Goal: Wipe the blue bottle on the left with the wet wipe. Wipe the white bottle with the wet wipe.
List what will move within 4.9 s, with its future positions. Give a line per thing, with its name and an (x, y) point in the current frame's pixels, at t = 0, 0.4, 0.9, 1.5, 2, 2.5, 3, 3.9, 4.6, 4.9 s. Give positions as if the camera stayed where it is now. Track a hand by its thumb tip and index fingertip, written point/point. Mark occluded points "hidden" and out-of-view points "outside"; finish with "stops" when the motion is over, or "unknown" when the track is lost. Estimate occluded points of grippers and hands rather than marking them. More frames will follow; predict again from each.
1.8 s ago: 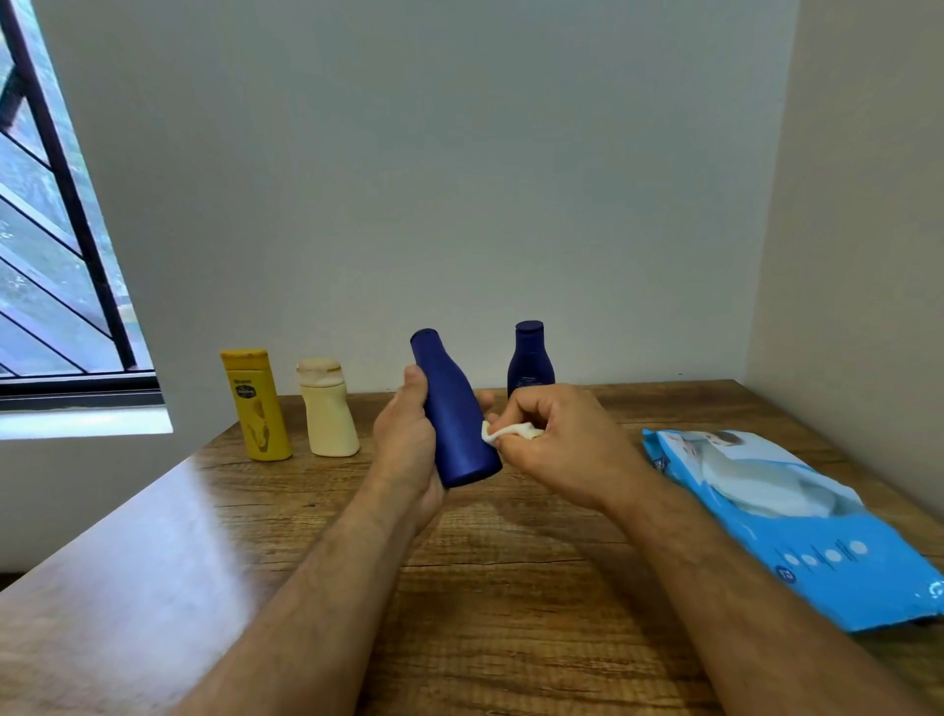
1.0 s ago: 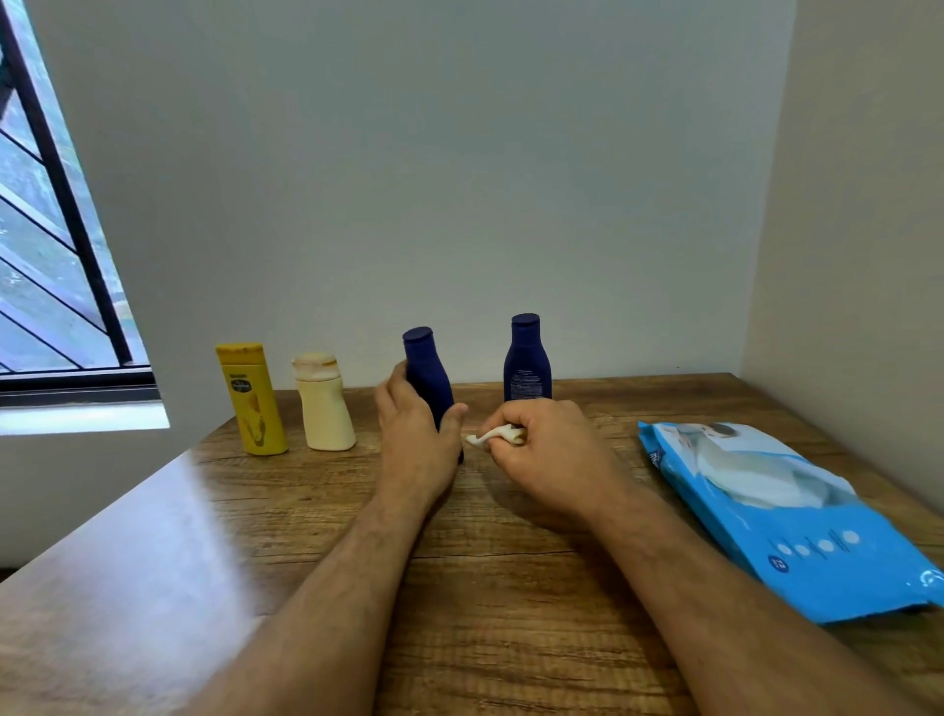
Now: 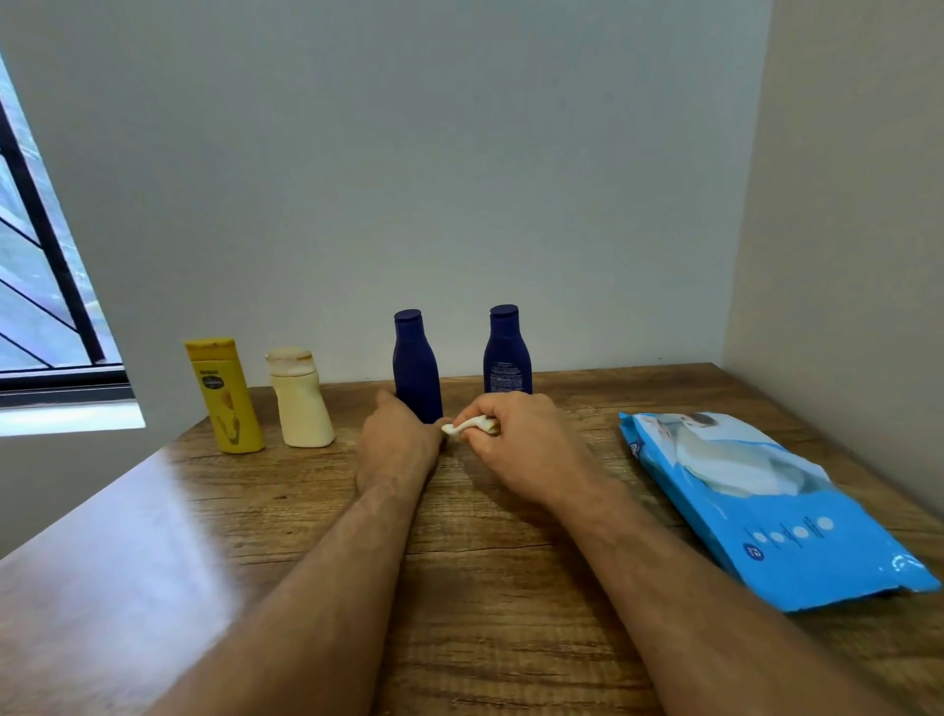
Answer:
dark blue bottle: (417, 372) (371, 339) stops
cream white bottle: (301, 399) (301, 399) (301, 399) (321, 406) (338, 412) (368, 422) (342, 410) (370, 439) (370, 436) (332, 411)
folded white wet wipe: (472, 425) (478, 427) (466, 427) (459, 428) (458, 420) (471, 393) (439, 446) (464, 405) (470, 391) (446, 444)
left hand: (441, 421)/(396, 401) (438, 435)/(386, 412) (350, 373)/(293, 335) (329, 369)/(274, 325) (397, 377)/(327, 340) (384, 352)/(422, 367) (367, 351)/(441, 368) (403, 365)/(471, 389) (402, 360)/(468, 390) (341, 350)/(425, 358)
right hand: (462, 426)/(451, 422) (469, 427)/(455, 424) (455, 430)/(443, 421) (449, 433)/(436, 421) (449, 423)/(436, 411) (460, 399)/(449, 386) (415, 452)/(402, 430) (448, 407)/(434, 394) (451, 393)/(437, 380) (434, 451)/(402, 450)

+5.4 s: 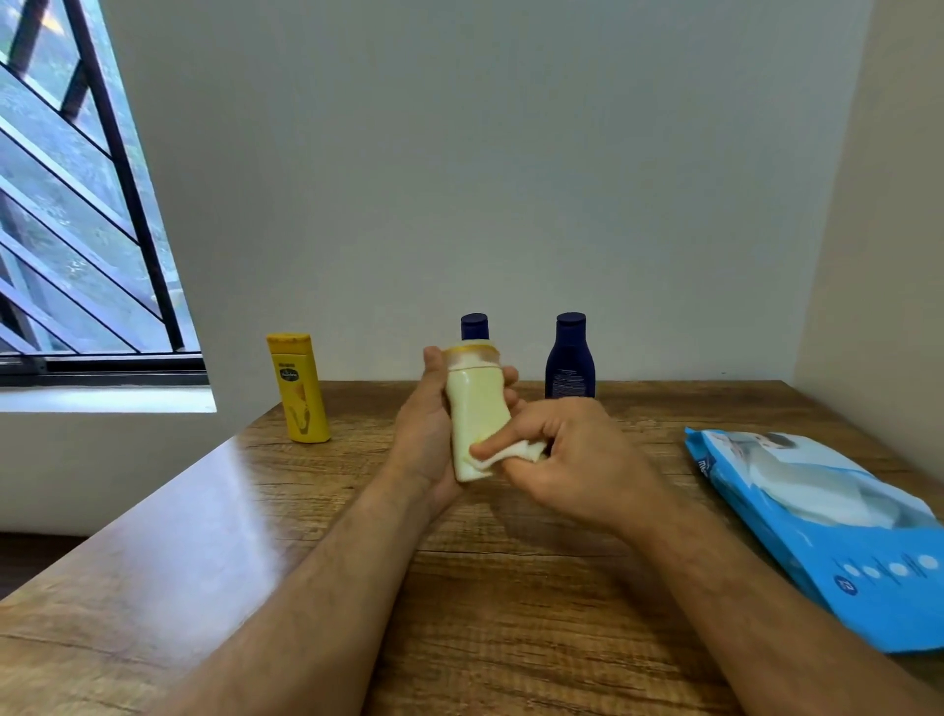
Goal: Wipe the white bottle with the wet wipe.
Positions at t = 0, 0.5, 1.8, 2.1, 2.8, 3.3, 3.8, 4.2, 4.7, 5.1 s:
cream white bottle: (478, 410) (491, 422) (464, 424) (499, 417) (508, 416) (503, 411) (471, 393) (501, 419) (509, 427) (477, 391)
folded white wet wipe: (512, 452) (524, 419) (520, 444) (550, 395) (553, 390) (547, 393) (521, 435) (547, 398) (538, 392) (505, 442)
left hand: (435, 344)/(516, 375) (481, 352)/(518, 381) (476, 358)/(469, 361) (468, 360)/(511, 372) (482, 367)/(522, 352) (486, 361)/(518, 346) (451, 347)/(480, 338) (491, 364)/(528, 355) (486, 378)/(539, 388) (447, 353)/(505, 362)
right hand: (494, 460)/(465, 447) (502, 420)/(486, 399) (501, 452)/(485, 443) (527, 394)/(516, 380) (531, 388)/(523, 371) (524, 390)/(518, 372) (497, 440)/(484, 423) (518, 396)/(519, 381) (517, 395)/(505, 375) (486, 451)/(463, 440)

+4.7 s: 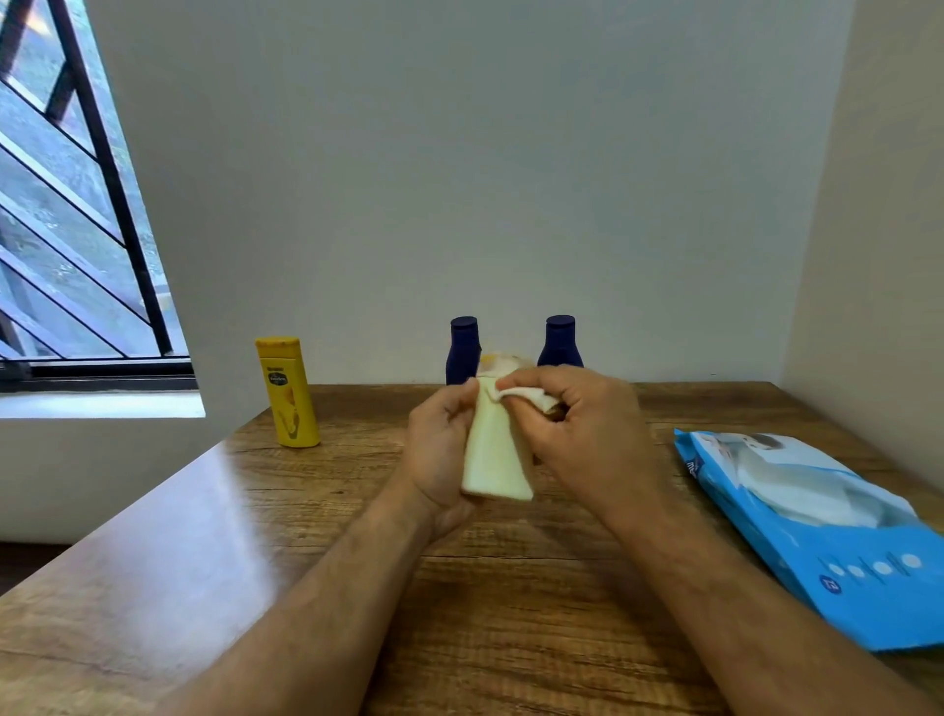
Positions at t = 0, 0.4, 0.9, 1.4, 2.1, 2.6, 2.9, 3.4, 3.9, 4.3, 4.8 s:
cream white bottle: (499, 430) (466, 394) (455, 382) (443, 383) (446, 376) (446, 359) (447, 367) (433, 363) (439, 361) (449, 364) (449, 366)
folded white wet wipe: (527, 394) (494, 445) (518, 418) (534, 388) (537, 384) (535, 383) (523, 396) (525, 391) (524, 381) (540, 372) (535, 374)
left hand: (475, 380)/(528, 391) (436, 356)/(495, 364) (435, 340)/(476, 352) (428, 330)/(437, 339) (454, 385)/(471, 341) (453, 343)/(472, 343) (463, 352)/(478, 350) (457, 361)/(456, 344) (458, 356)/(462, 338) (463, 358)/(468, 341) (464, 359)/(478, 346)
right hand: (506, 398)/(494, 377) (475, 454)/(451, 443) (489, 426)/(475, 408) (508, 386)/(495, 379) (512, 382)/(504, 372) (509, 384)/(502, 355) (496, 393)/(495, 360) (504, 391)/(498, 385) (520, 372)/(507, 366) (532, 363)/(529, 370) (529, 365)/(528, 360)

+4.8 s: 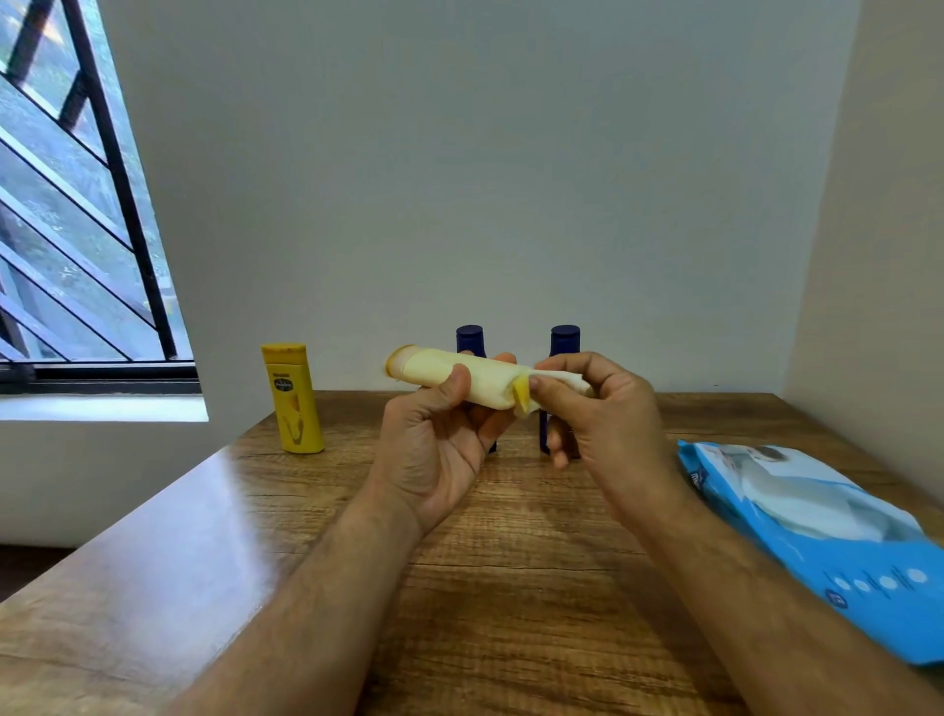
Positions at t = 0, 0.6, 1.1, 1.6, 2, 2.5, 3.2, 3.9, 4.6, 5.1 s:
cream white bottle: (456, 375) (460, 379) (460, 380) (457, 392) (495, 402) (485, 412) (490, 414) (481, 410) (480, 408) (489, 406)
folded white wet wipe: (541, 384) (537, 393) (523, 401) (536, 386) (540, 389) (523, 413) (527, 388) (518, 403) (516, 405) (535, 392)
left hand: (471, 368)/(484, 355) (478, 378)/(488, 364) (473, 380)/(488, 369) (480, 439)/(487, 383) (495, 448)/(506, 395) (499, 445)/(488, 395) (489, 451)/(495, 410) (487, 445)/(486, 397) (484, 444)/(487, 400) (493, 447)/(507, 398)
right hand: (535, 375)/(534, 369) (529, 384)/(543, 380) (510, 401)/(527, 393) (536, 376)/(534, 369) (533, 379)/(542, 363) (514, 398)/(519, 387) (540, 364)/(540, 359) (501, 409)/(498, 388) (501, 410)/(493, 391) (536, 376)/(527, 363)

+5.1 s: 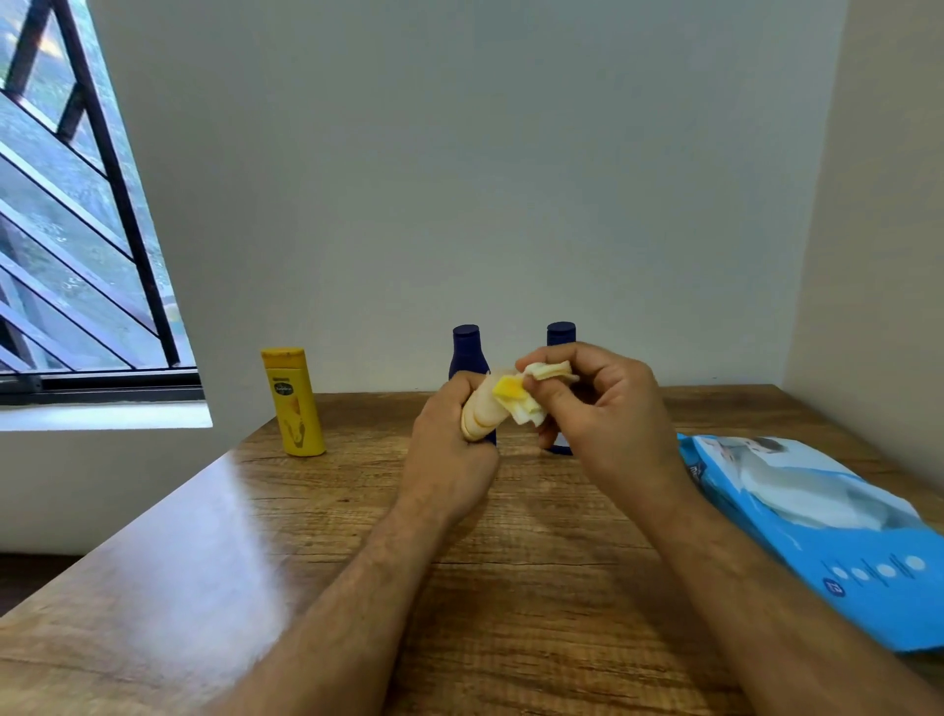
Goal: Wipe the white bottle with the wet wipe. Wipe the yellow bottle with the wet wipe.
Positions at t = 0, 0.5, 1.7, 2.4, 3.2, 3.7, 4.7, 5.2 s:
cream white bottle: (485, 404) (490, 417) (487, 413) (398, 397) (395, 403) stops
folded white wet wipe: (529, 390) (530, 382) (525, 417) (497, 452) (495, 456) (496, 456) (345, 466) (352, 457)
left hand: (492, 445)/(503, 396) (504, 461)/(506, 389) (487, 414)/(489, 374) (428, 396)/(368, 374) (428, 423)/(375, 417) (421, 454)/(368, 433) (333, 399)/(251, 392) (327, 410)/(285, 404)
right hand: (530, 373)/(521, 361) (536, 367)/(529, 354) (524, 402)/(515, 392) (496, 439)/(486, 428) (491, 442)/(481, 430) (493, 442)/(482, 435) (347, 447)/(334, 443) (355, 437)/(344, 431)

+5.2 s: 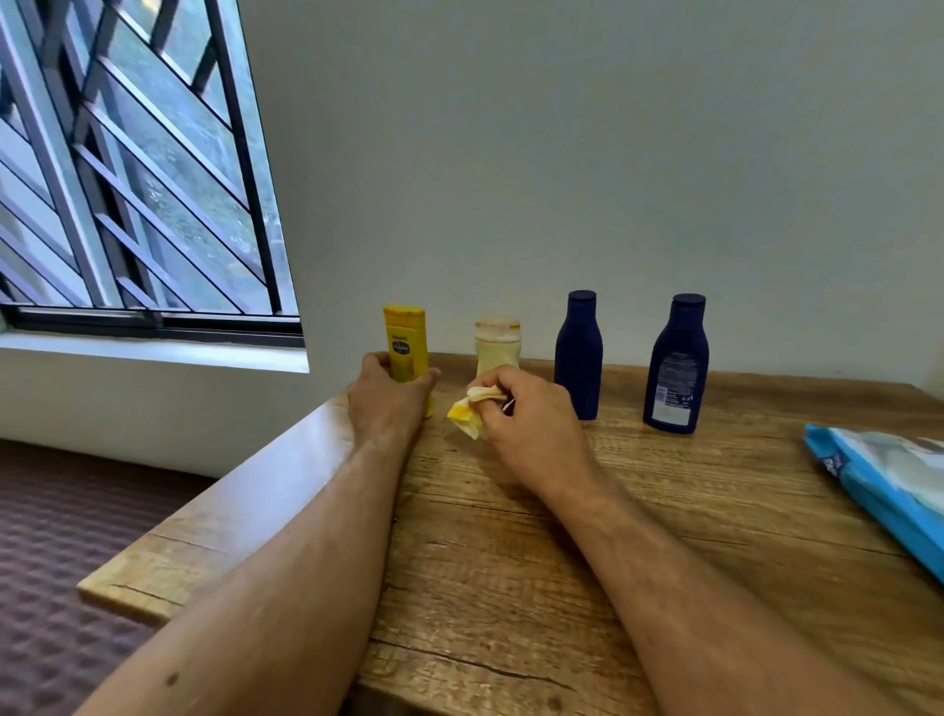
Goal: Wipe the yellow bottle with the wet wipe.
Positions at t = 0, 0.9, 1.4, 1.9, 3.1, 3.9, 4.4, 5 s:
yellow lotion bottle: (409, 359) (555, 392) (579, 406) (576, 415) (563, 415) (559, 412) (569, 414) (538, 403)
folded white wet wipe: (472, 409) (615, 367) (641, 374) (626, 380) (603, 393) (599, 409) (619, 391) (575, 455)
left hand: (437, 364)/(396, 355) (596, 409)/(576, 373) (567, 355)/(610, 393) (556, 364)/(602, 400) (565, 373)/(595, 398) (560, 380)/(563, 389) (584, 385)/(567, 381) (507, 355)/(567, 384)
right hand: (477, 390)/(465, 383) (623, 358)/(618, 340) (621, 369)/(621, 360) (620, 363)/(626, 374) (591, 372)/(594, 381) (587, 392)/(591, 396) (611, 369)/(616, 376) (562, 447)/(558, 444)

